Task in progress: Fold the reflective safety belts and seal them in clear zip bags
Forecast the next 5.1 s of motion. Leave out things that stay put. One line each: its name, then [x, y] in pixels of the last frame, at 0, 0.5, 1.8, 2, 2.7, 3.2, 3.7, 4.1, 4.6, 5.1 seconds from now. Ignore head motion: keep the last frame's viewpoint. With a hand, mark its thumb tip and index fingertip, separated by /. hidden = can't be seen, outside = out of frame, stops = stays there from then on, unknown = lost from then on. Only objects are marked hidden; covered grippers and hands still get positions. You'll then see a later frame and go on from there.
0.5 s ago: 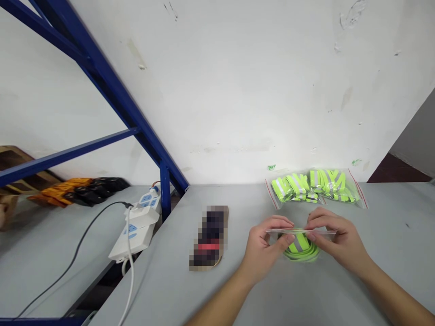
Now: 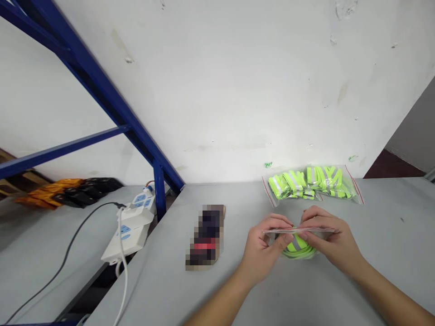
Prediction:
small clear zip bag with folded neon reflective belt: [299, 244] [299, 243] [300, 246] [300, 247] [296, 251] [294, 254] [290, 258] [269, 247] [256, 196] [256, 194]
left hand: [292, 235]/[292, 231] [291, 231]/[292, 232] [296, 230]/[299, 238] [291, 213]/[303, 225] [290, 218]/[294, 207] [305, 257]/[291, 223] [302, 283]/[278, 236] [293, 271]/[282, 240] [265, 212]/[266, 194] [311, 245]/[315, 226]
right hand: [300, 232]/[297, 234] [300, 229]/[300, 233] [303, 231]/[305, 235] [305, 223]/[305, 229] [300, 215]/[295, 203] [290, 230]/[282, 215] [301, 239]/[294, 216] [281, 230]/[277, 215] [302, 231]/[293, 219] [304, 226]/[302, 206]

